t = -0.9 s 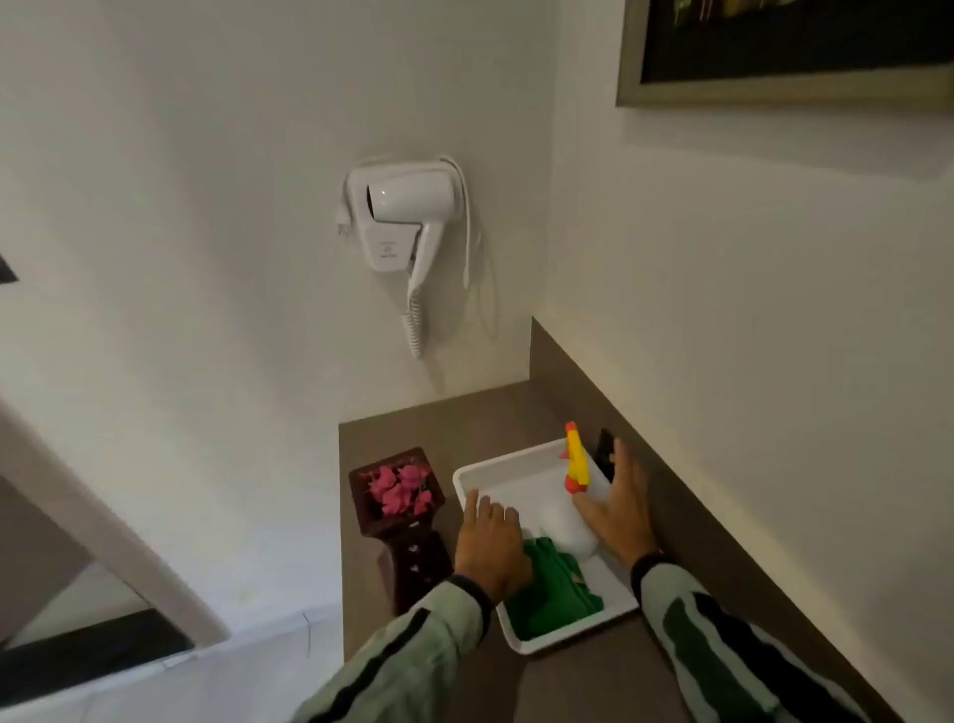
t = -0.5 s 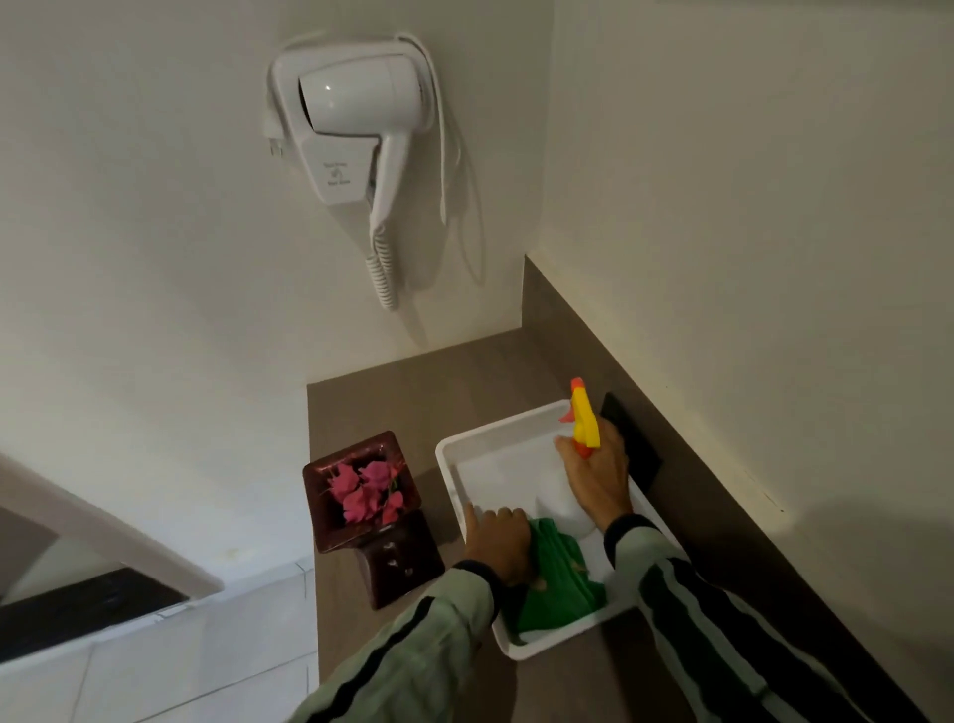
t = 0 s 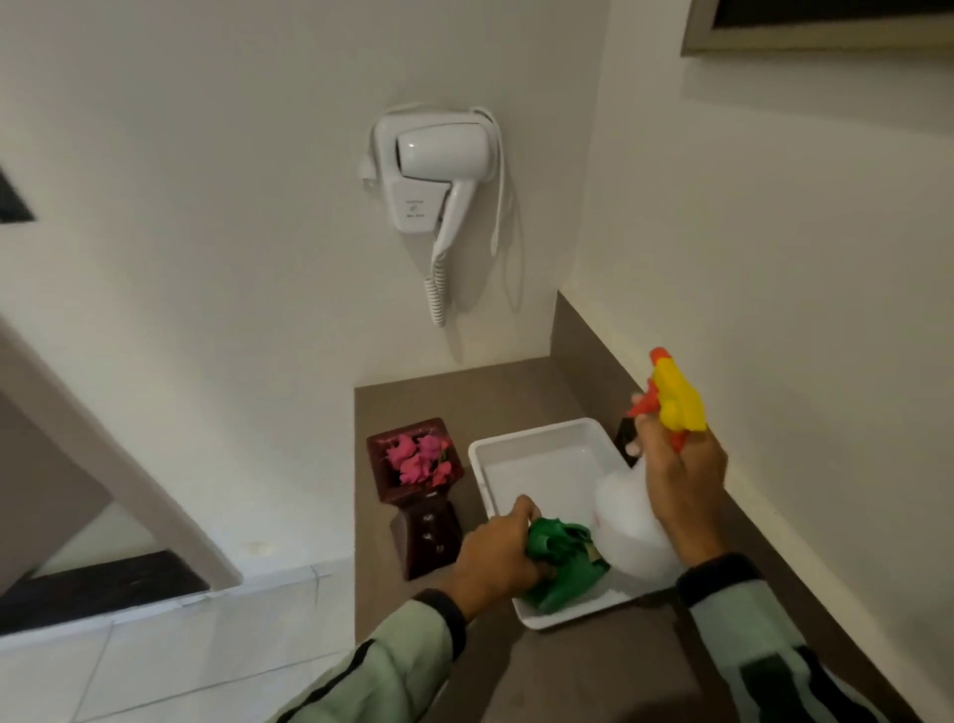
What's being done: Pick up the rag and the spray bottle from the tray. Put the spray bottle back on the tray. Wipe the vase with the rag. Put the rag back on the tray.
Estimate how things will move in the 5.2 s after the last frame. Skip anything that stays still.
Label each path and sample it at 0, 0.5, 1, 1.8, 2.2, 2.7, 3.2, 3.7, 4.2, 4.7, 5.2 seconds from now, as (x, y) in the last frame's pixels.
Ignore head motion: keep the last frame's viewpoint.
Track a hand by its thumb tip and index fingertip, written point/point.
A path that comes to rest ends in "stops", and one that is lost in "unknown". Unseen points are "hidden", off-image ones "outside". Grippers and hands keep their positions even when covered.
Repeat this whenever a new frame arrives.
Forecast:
green rag: (563, 562) (350, 658) (360, 653) (430, 680) (469, 571) (433, 538) (393, 576) (399, 532) (451, 524) (468, 596) (547, 541)
white spray bottle with yellow nozzle: (650, 484) (541, 714) (596, 556) (614, 509) stops
left hand: (551, 569)/(533, 526) (356, 653)/(341, 625) (364, 664)/(352, 621) (405, 667)/(426, 644) (405, 488)/(371, 408) (407, 491)/(387, 413) (404, 491)/(387, 415) (403, 488)/(388, 414) (401, 485)/(386, 413) (456, 477)/(416, 422) (531, 558)/(512, 523)
right hand: (643, 413)/(645, 379) (497, 621)/(483, 562) (588, 495)/(599, 510) outside/(427, 635) (465, 596)/(499, 546) (409, 578)/(444, 537) (405, 607)/(423, 551) (375, 567)/(413, 523) (431, 551)/(466, 517) (470, 589)/(480, 559) (557, 540)/(575, 524)

